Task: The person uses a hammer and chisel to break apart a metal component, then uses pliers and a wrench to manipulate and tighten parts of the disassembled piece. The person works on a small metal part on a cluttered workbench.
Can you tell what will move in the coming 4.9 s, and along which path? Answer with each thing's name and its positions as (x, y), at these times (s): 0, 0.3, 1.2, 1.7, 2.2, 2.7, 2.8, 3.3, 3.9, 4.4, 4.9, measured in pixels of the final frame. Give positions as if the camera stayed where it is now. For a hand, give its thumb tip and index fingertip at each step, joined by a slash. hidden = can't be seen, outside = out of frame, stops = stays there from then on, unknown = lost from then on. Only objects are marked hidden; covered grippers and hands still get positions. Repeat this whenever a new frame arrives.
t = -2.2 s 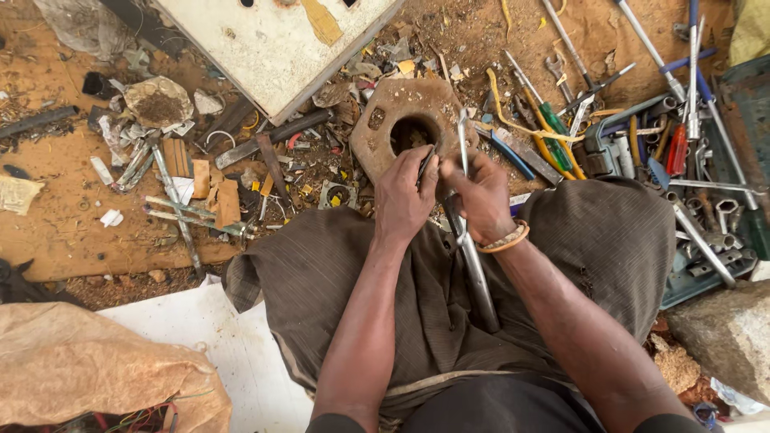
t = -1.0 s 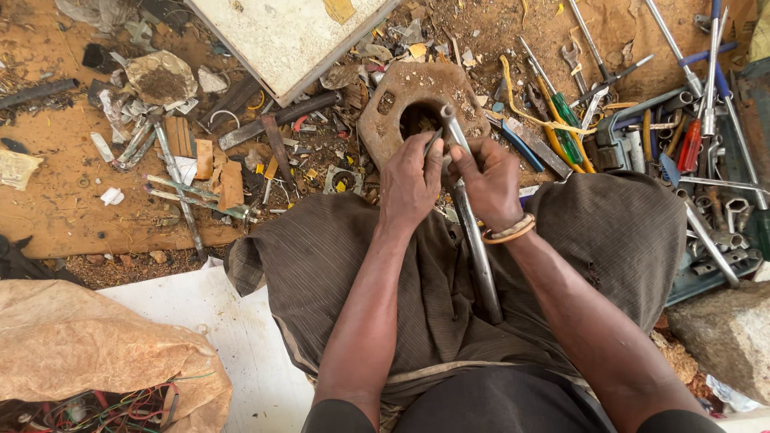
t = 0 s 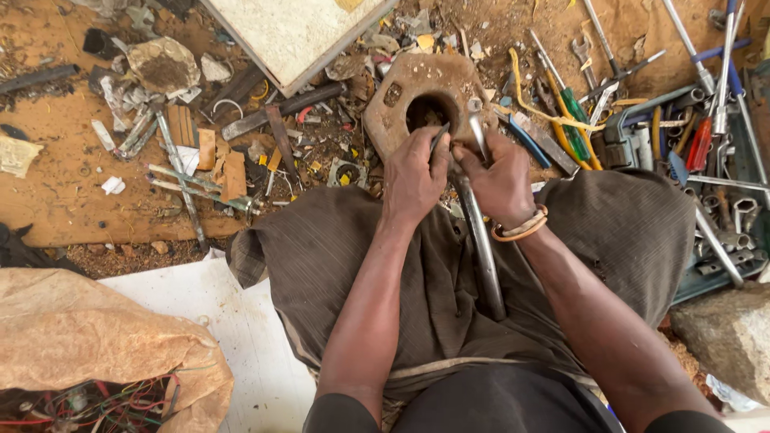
silver ring wrench: (481, 144) (484, 151) (488, 136) (461, 189) (450, 255) (523, 230) (527, 241) (527, 189) (533, 226) (537, 229) (378, 429)
small dark metal part with copper studs: (439, 140) (438, 138) (431, 130) (412, 126) (408, 145) (457, 184) (457, 182) (478, 188) (437, 170) (440, 170) (439, 151)
left hand: (447, 137)/(442, 130) (444, 136)/(440, 130) (435, 128)/(432, 118) (419, 128)/(413, 117) (409, 143)/(415, 129) (468, 195)/(471, 164) (471, 193)/(474, 162) (485, 202)/(484, 166) (446, 178)/(441, 148) (448, 176)/(444, 148) (445, 160)/(446, 136)
right hand: (460, 148)/(463, 147) (458, 146)/(455, 146) (474, 144)/(470, 138) (445, 195)/(441, 186) (458, 273)/(443, 249) (524, 234)/(503, 225) (527, 227)/(505, 223) (495, 189)/(501, 179) (523, 194)/(507, 178) (528, 199)/(517, 194) (410, 432)/(394, 426)

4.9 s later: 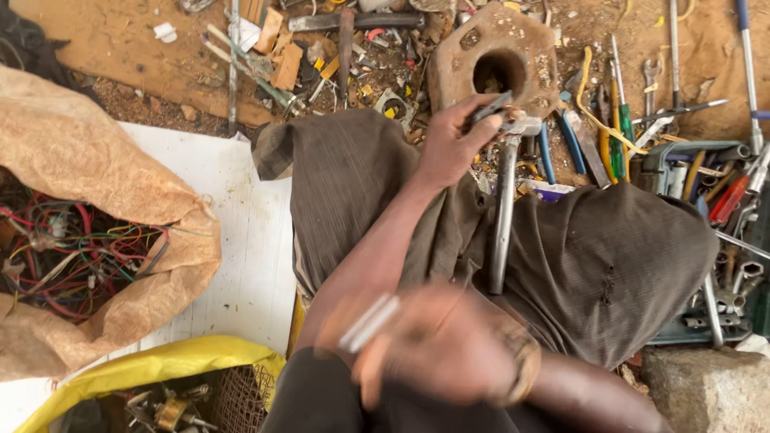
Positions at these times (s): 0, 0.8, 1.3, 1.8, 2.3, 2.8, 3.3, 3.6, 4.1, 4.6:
silver ring wrench: (371, 322) (554, 161) (540, 166) (549, 199) (539, 187) (533, 169) (519, 172) (516, 177) (602, 149) (575, 127)
small dark metal part with copper studs: (492, 112) (509, 140) (514, 145) (509, 131) (507, 129) (508, 136) (499, 136) (492, 139) (509, 174) (506, 154)
left hand: (496, 121)/(504, 99) (515, 150)/(523, 119) (517, 149)/(522, 118) (514, 140)/(523, 115) (504, 137)/(514, 118) (510, 137)/(522, 126) (501, 130)/(510, 134) (504, 130)/(501, 141) (524, 171)/(504, 170) (517, 148)/(502, 146)
right hand: (401, 335)/(387, 324) (529, 140)/(537, 136) (534, 145)/(546, 139) (564, 174)/(531, 156) (566, 167)/(532, 164) (529, 164)/(517, 177) (513, 165)/(507, 191) (513, 170)/(507, 203) (532, 198)/(552, 180) (593, 118)/(614, 109)

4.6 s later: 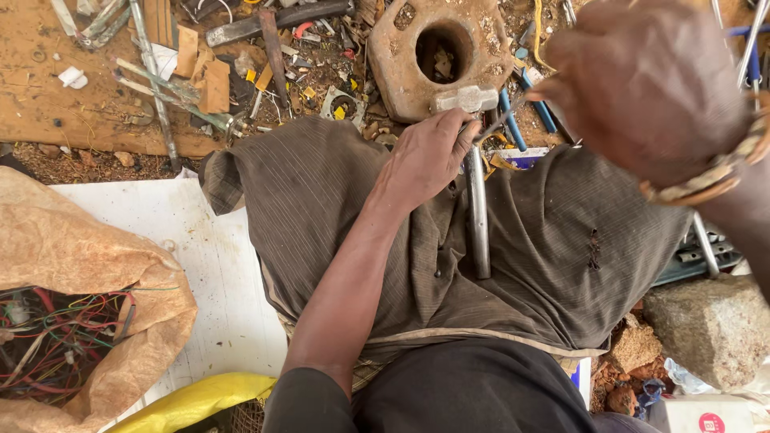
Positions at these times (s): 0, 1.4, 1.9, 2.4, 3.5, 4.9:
silver ring wrench: (529, 96) (549, 119) (520, 59) (509, 190) (515, 123) (520, 137)
small dark metal part with copper studs: (467, 132) (442, 105) (479, 139) (463, 106) (471, 109) (476, 106)
left hand: (476, 125)/(462, 124) (463, 118)/(465, 98) (480, 141)/(486, 139) (459, 102)/(461, 97) (476, 117)/(469, 88) (476, 119)/(472, 86)
right hand: (547, 83)/(567, 69) (598, 116)/(601, 114) (503, 84)/(510, 59) (469, 194)/(476, 184) (486, 112)/(489, 111) (489, 106)/(491, 98)

